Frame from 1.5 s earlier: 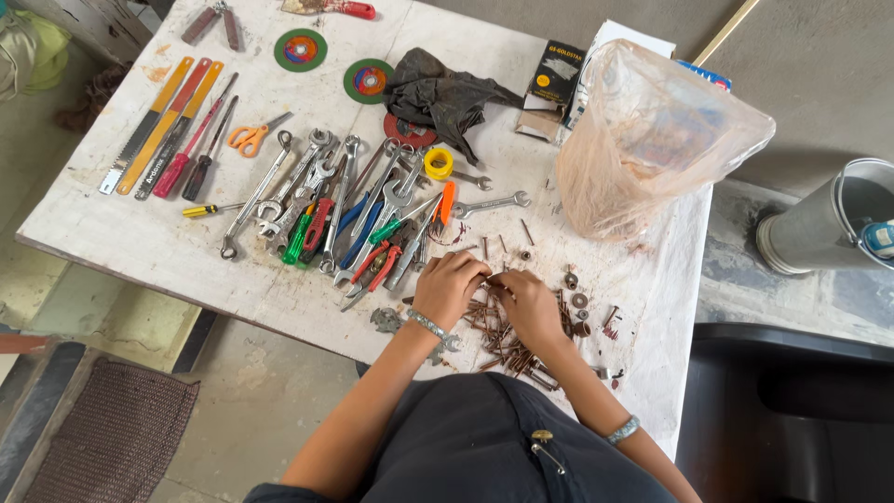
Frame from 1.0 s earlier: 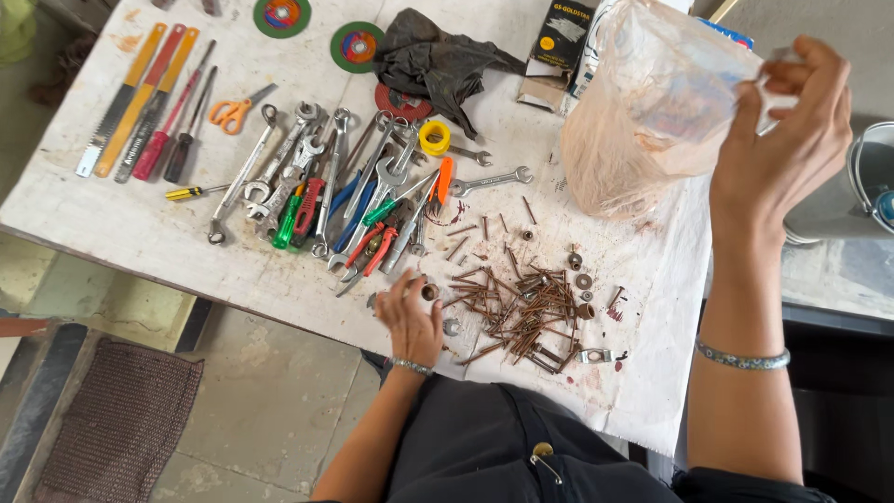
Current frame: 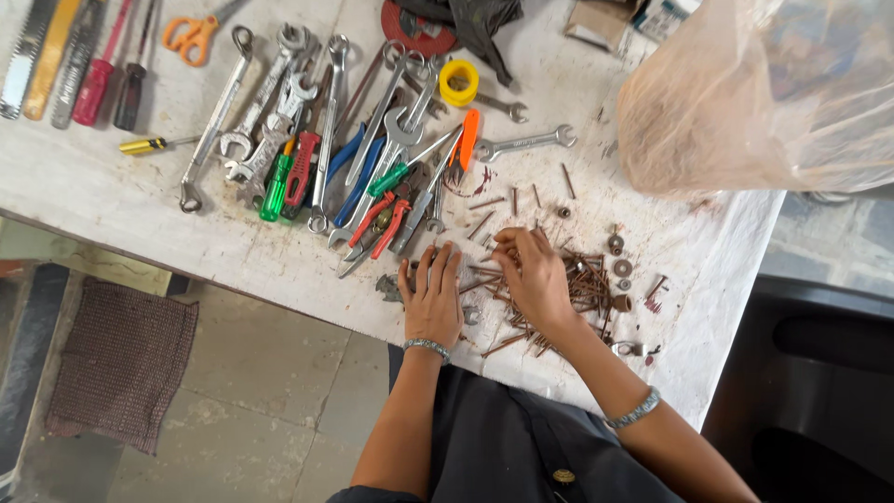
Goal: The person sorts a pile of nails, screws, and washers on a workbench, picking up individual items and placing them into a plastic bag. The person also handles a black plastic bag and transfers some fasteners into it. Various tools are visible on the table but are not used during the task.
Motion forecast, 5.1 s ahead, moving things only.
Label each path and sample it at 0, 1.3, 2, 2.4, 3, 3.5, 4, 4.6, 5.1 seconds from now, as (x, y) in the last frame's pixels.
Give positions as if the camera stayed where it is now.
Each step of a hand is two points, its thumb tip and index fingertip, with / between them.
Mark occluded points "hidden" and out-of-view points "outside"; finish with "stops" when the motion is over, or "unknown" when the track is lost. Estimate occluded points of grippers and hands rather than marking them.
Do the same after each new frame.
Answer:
left hand: (455, 282)/(456, 253) (480, 256)/(491, 215) (472, 246)/(491, 201) (472, 236)/(488, 198) (476, 231)/(473, 190) (476, 230)/(475, 192) (479, 233)/(478, 192) (483, 236)/(491, 198) (483, 236)/(488, 196)
right hand: (497, 256)/(501, 251) outside (506, 280)/(504, 273) (521, 291)/(512, 271) (521, 296)/(517, 280) (553, 264)/(545, 262) (876, 89)/outside (534, 288)/(533, 283) (527, 288)/(530, 283)

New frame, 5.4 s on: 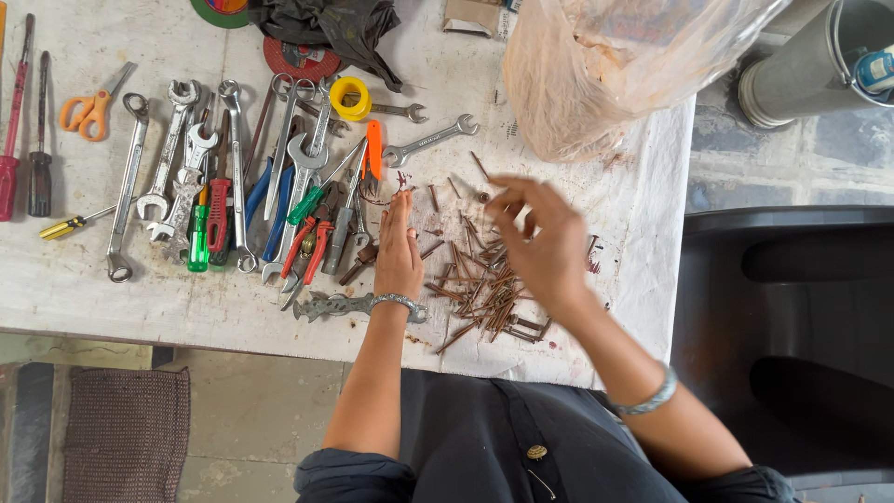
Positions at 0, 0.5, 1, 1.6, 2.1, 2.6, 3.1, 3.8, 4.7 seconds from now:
right hand: (494, 214)/(490, 203) (722, 21)/(712, 4) (470, 236)/(472, 231) (459, 248)/(461, 248) (472, 241)/(468, 235) (671, 24)/(676, 11) (470, 267)/(474, 260) (470, 261)/(473, 256) (490, 208)/(491, 206)

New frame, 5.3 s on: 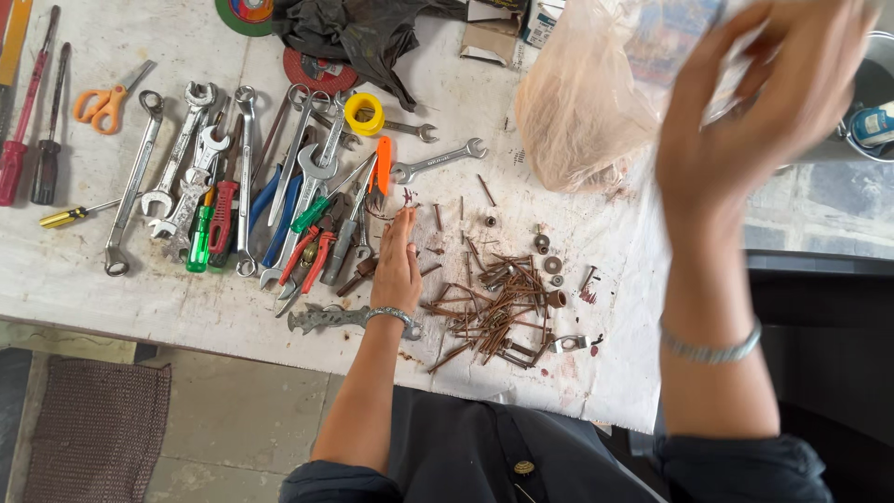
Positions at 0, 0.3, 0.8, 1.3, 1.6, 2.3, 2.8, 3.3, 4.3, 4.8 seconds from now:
left hand: (410, 243)/(403, 207) (409, 241)/(402, 204) (411, 242)/(405, 204) (410, 241)/(402, 203) (410, 244)/(403, 205) (410, 243)/(401, 205) (420, 268)/(434, 249) (433, 323)/(438, 312) (816, 37)/(831, 15) (576, 259)/(585, 239)
right hand: (698, 35)/(693, 40) (553, 163)/(555, 152) (484, 256)/(481, 259) (665, 73)/(676, 61) (481, 278)/(479, 277) (457, 295)/(458, 287) (463, 292)/(466, 289) (485, 279)/(483, 277) outside (634, 279)/(630, 271)

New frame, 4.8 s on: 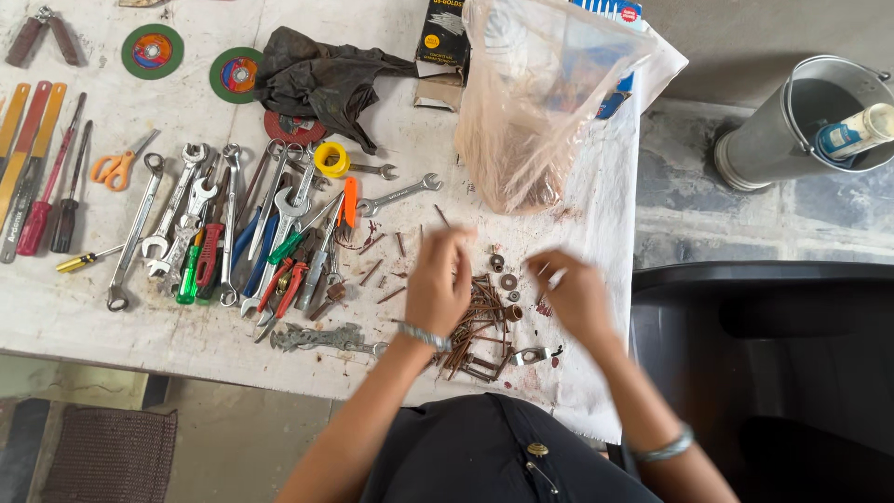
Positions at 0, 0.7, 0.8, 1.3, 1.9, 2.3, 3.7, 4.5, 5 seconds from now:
rusty nail: hidden hidden hidden hidden hidden (480, 268) (560, 71) hidden hidden
left hand: (470, 250)/(475, 232) (414, 296)/(412, 280) (406, 291)/(406, 275) (426, 286)/(433, 279) (454, 298)/(448, 285) (450, 301)/(450, 289) (456, 287)/(459, 277) (462, 290)/(462, 279) (456, 258)/(453, 253)
right hand: (531, 268)/(527, 262) (492, 318)/(492, 306) (496, 309)/(492, 294) (466, 283)/(466, 277) (495, 282)/(499, 279) (484, 282)/(489, 278) (570, 103)/(570, 89) (538, 290)/(534, 277) (478, 296)/(485, 293)

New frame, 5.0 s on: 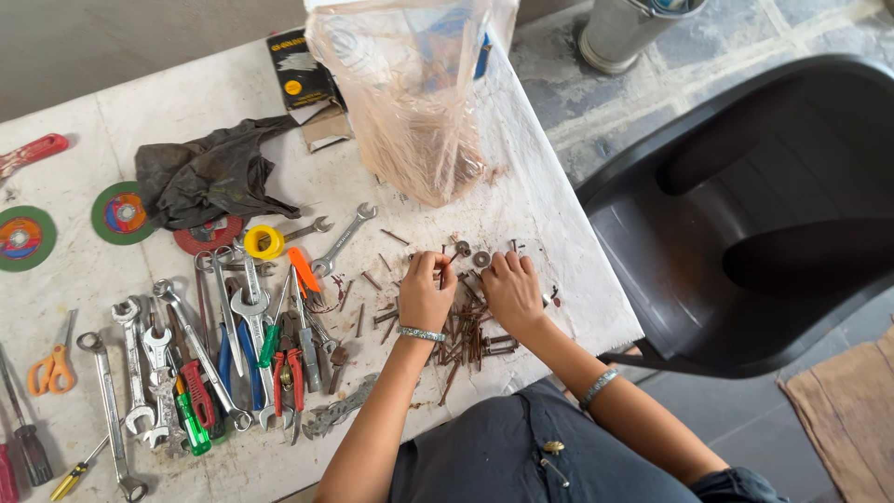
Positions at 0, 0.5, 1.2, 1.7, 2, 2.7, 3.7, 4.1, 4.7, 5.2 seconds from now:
pair of long rusty nails: (446, 263) (429, 102) (434, 51) (432, 32) (428, 44) hidden hidden hidden hidden hidden
left hand: (448, 264)/(444, 261) (420, 130)/(414, 121) (429, 87)/(428, 82) (424, 64)/(423, 63) (426, 66)/(426, 63) (433, 80)/(432, 73) (411, 280)/(418, 262) (459, 296)/(460, 288) (439, 286)/(440, 284) (422, 307)/(411, 301)
right hand: (484, 284)/(488, 277) (491, 289)/(494, 269) (494, 299)/(496, 267) (497, 290)/(498, 269) (493, 296)/(499, 275) (492, 299)/(497, 285) (491, 161)/(494, 158) (507, 305)/(504, 299) (500, 305)/(497, 298) (485, 313)/(484, 306)

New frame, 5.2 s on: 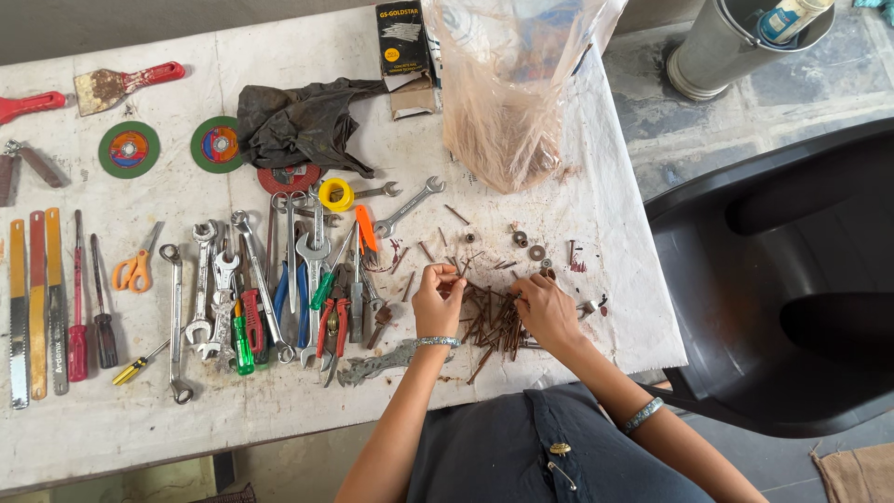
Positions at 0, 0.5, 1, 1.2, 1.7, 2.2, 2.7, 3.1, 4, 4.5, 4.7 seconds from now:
rusty nail: (460, 271) (471, 278) (508, 275) (520, 266) (510, 195) hidden hidden hidden hidden hidden hidden
rusty nail: hidden (517, 280) (520, 283) (531, 277) (540, 218) hidden hidden hidden hidden hidden hidden
long rusty nail: hidden hidden hidden hidden hidden hidden hidden hidden (513, 273) (510, 265) (495, 214)
left hand: (462, 280)/(452, 272) (465, 289)/(460, 276) (500, 283)/(496, 266) (512, 279)/(506, 261) (514, 204)/(507, 197) (461, 88)/(462, 69) (486, 294)/(492, 285) (484, 297)/(484, 294) (504, 292)/(497, 276) (506, 287)/(499, 270) (493, 232)/(492, 226)
right hand: (520, 300)/(520, 293) (522, 291)/(519, 281) (527, 274)/(518, 264) (534, 271)/(525, 257) (549, 209)/(549, 198) (556, 108)/(565, 84) (523, 294)/(524, 285) (528, 303)/(528, 297) (545, 290)/(540, 297) (534, 295)/(534, 297) (530, 298)/(532, 300)

